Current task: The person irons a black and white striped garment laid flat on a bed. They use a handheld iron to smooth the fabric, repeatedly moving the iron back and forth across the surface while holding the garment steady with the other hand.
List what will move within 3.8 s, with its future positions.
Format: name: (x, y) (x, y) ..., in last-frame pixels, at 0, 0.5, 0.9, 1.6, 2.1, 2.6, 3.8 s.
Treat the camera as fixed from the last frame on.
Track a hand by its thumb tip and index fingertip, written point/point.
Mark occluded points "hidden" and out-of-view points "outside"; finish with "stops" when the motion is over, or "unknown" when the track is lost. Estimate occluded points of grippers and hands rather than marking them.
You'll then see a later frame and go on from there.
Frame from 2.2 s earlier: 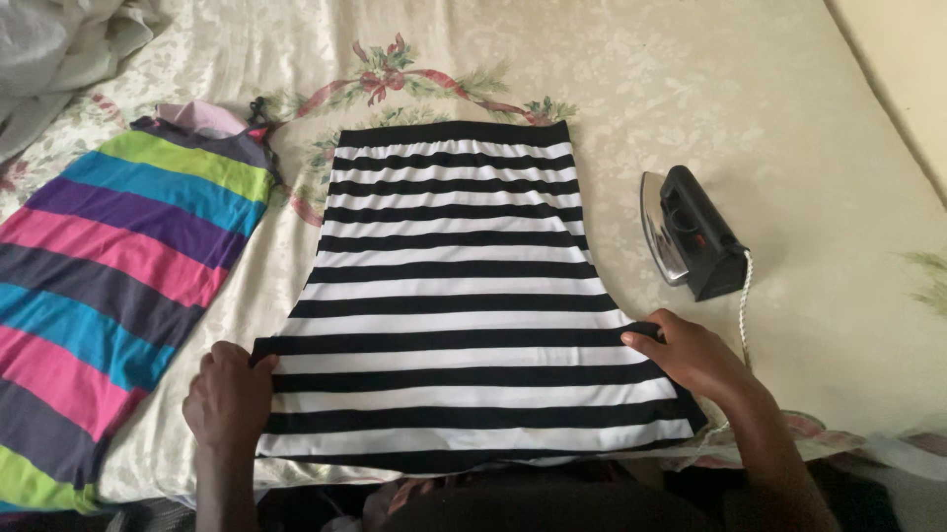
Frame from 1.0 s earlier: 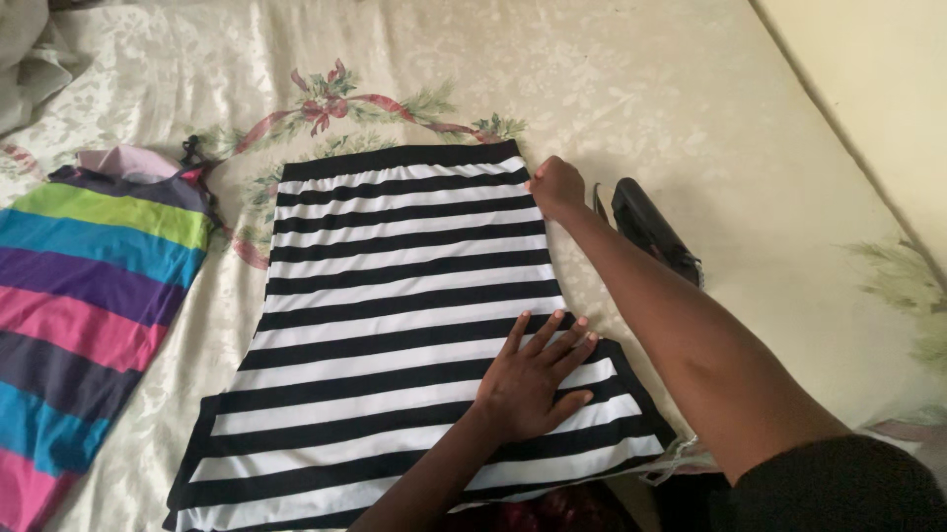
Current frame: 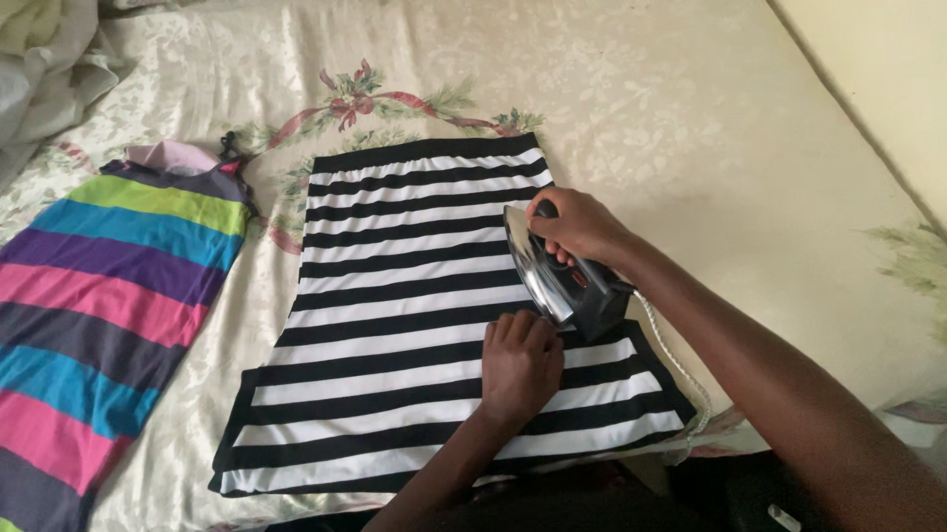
black and silver iron: (570, 278) (568, 287) (575, 284) (571, 272) (573, 264) (573, 251) (572, 253)
left hand: (558, 345)/(552, 342) (536, 319)/(516, 278) stops
right hand: (533, 224)/(534, 222) (539, 239)/(546, 233) (548, 233)/(558, 225) (551, 225)/(559, 216) (550, 217)/(559, 210) (555, 205)/(561, 199) (554, 205)/(561, 199)

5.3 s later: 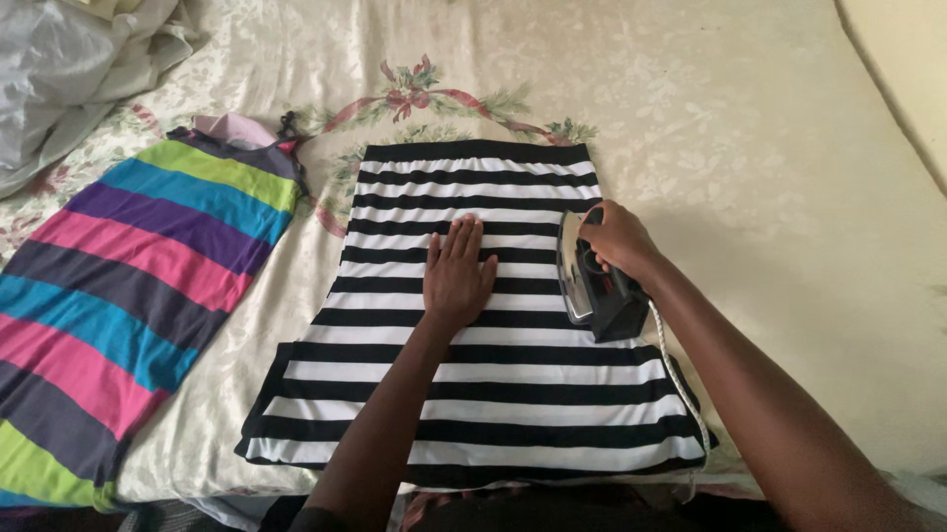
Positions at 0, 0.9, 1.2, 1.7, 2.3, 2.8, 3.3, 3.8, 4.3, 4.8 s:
black and silver iron: (601, 279) (589, 276) (588, 275) (587, 275) (578, 285) (588, 296) (586, 272) (559, 269) (556, 262) (569, 257)
left hand: (495, 261)/(477, 223) (495, 264)/(472, 221) (495, 264)/(472, 222) (496, 265)/(472, 221) (495, 265)/(471, 220) (490, 264)/(470, 223) (473, 259)/(472, 221) stops
right hand: (581, 233)/(588, 229) (572, 228)/(581, 226) (569, 224)/(577, 222) (564, 226)/(572, 222) (554, 235)/(562, 228) (552, 266)/(556, 249) (553, 273)/(568, 234) (531, 269)/(546, 233) (530, 270)/(544, 234) (546, 265)/(553, 230)

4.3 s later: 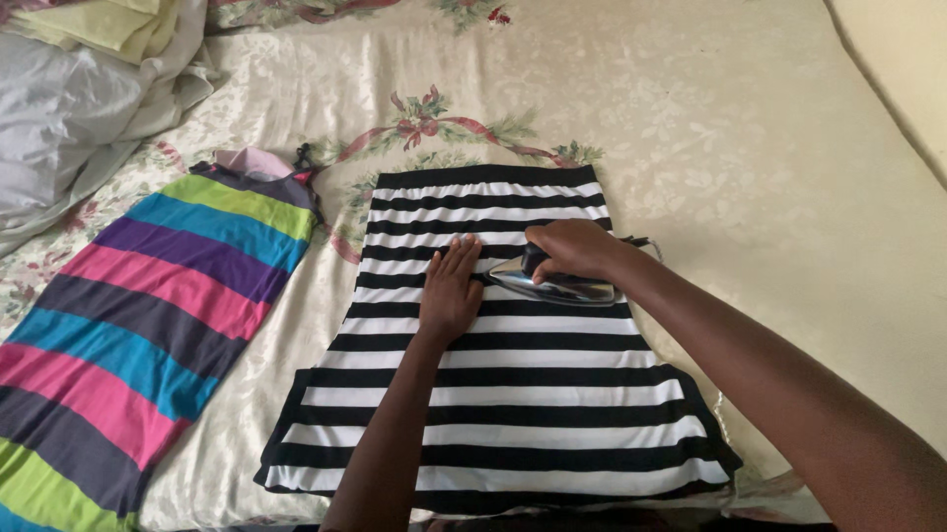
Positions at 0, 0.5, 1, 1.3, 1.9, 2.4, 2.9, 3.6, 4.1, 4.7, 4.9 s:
black and silver iron: (559, 276) (572, 271) (558, 274) (559, 278) (547, 284) (521, 285) (535, 284) (473, 286) (484, 290) (449, 290) (436, 290)
black and white striped garment: (490, 338) (490, 338) (490, 338) (490, 338) (476, 342) (480, 341) (479, 342) (477, 342) (473, 344) stops
left hand: (476, 280)/(475, 240) (475, 281)/(475, 241) (474, 278)/(472, 241) (462, 280)/(464, 245) (355, 258)/(345, 265) (344, 254)/(341, 266) (341, 253)/(339, 269) (341, 254)/(339, 268) (343, 258)/(337, 268) stops
right hand: (534, 284)/(547, 249) (549, 280)/(555, 245) (533, 283)/(541, 248) (533, 285)/(542, 254) (517, 293)/(533, 263) (493, 292)/(518, 266) (504, 288)/(526, 266) (441, 292)/(466, 267) (453, 294)/(474, 271) (417, 296)/(440, 274) (406, 293)/(426, 270)

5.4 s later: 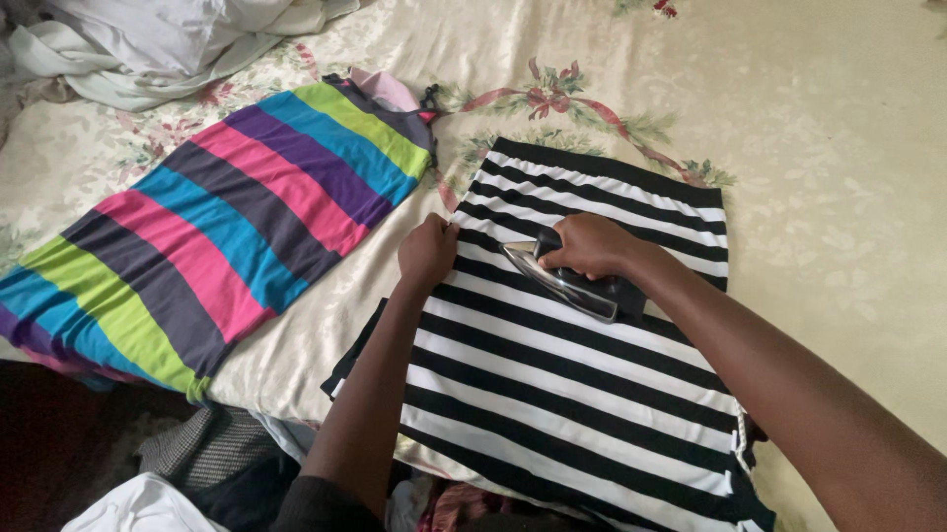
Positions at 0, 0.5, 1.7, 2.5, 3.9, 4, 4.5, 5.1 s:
black and silver iron: (573, 275) (540, 265) (508, 257) (544, 277) (509, 273) (513, 276) (496, 272) (493, 274)
left hand: (456, 225)/(444, 232) (450, 224)/(439, 228) (438, 219)/(432, 224) (436, 250)/(429, 258) (425, 268)/(419, 268) (422, 267)/(417, 269) (427, 269)/(418, 274) (422, 275)/(420, 273)
right hand: (542, 266)/(567, 263) (510, 252)/(535, 243) (478, 245)/(507, 236) (511, 268)/(532, 253) (474, 266)/(497, 249) (480, 272)/(503, 255) (463, 263)/(486, 245) (460, 264)/(484, 252)

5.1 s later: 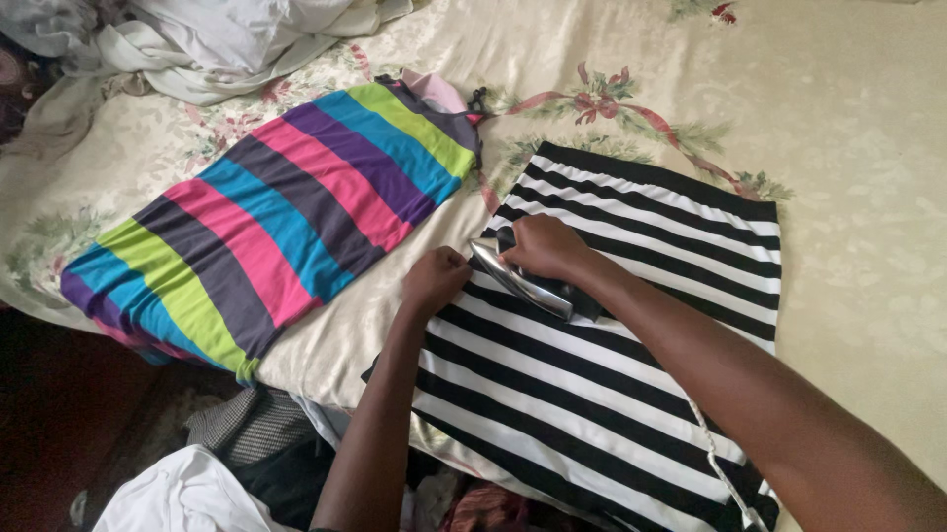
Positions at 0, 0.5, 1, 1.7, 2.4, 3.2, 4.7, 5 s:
black and silver iron: (536, 275) (580, 296) (653, 326) (652, 321) (698, 332) (726, 357) (749, 348) (750, 347)
left hand: (465, 272)/(462, 270) (466, 271)/(460, 272) (471, 269)/(464, 265) (581, 301)/(565, 258) (585, 303)/(557, 257) (622, 310)/(600, 267) (673, 329)/(662, 282) (672, 328)/(661, 283)
right hand: (504, 264)/(527, 253) (545, 287)/(567, 272) (621, 317)/(642, 305) (621, 306)/(650, 298) (670, 312)/(706, 309) (704, 308)/(734, 295) (747, 294)/(751, 283) (746, 291)/(753, 282)

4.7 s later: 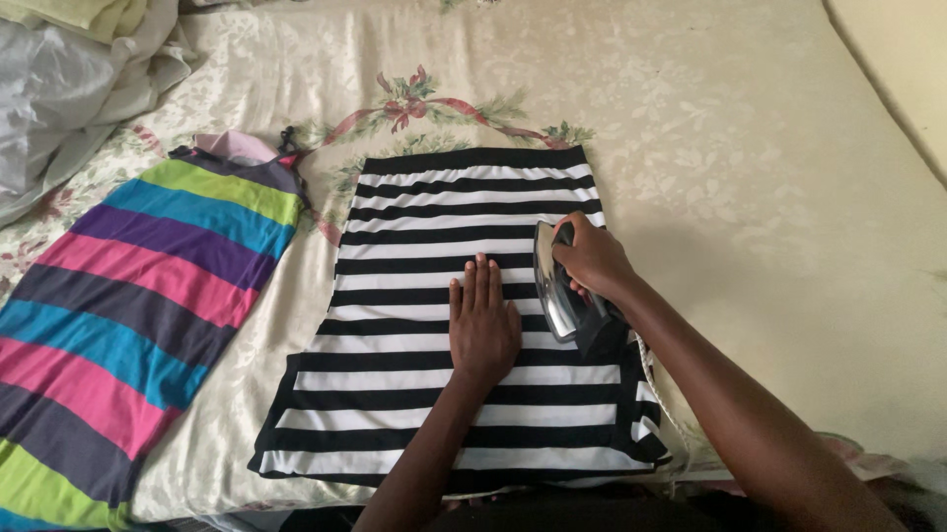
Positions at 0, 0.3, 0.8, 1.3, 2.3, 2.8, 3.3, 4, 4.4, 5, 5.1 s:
black and silver iron: (579, 294) (580, 293) (595, 296) (684, 268) (676, 270) (676, 270) (676, 270) (676, 270) (676, 270) (690, 264) (679, 267)
black and white striped garment: (471, 321) (471, 321) (471, 321) (471, 321) (470, 322) (478, 320) (475, 329) (474, 340) (483, 333) stops
left hand: (512, 303)/(490, 264) (512, 303)/(490, 265) (514, 301)/(490, 262) (516, 301)/(494, 262) (329, 319)/(309, 318) (330, 303)/(324, 315) (322, 329)/(311, 340) (323, 363)/(306, 370) (451, 327)/(437, 303) (634, 374)/(639, 329) (634, 377)/(641, 340)
right hand: (555, 250)/(558, 238) (555, 247)/(560, 236) (574, 249)/(578, 237) (657, 223)/(665, 209) (612, 312)/(626, 296) (618, 307)/(624, 308) (626, 334)/(636, 336) (629, 371)/(641, 369) (669, 286)/(681, 294) (664, 216)/(666, 206) (654, 213)/(654, 203)

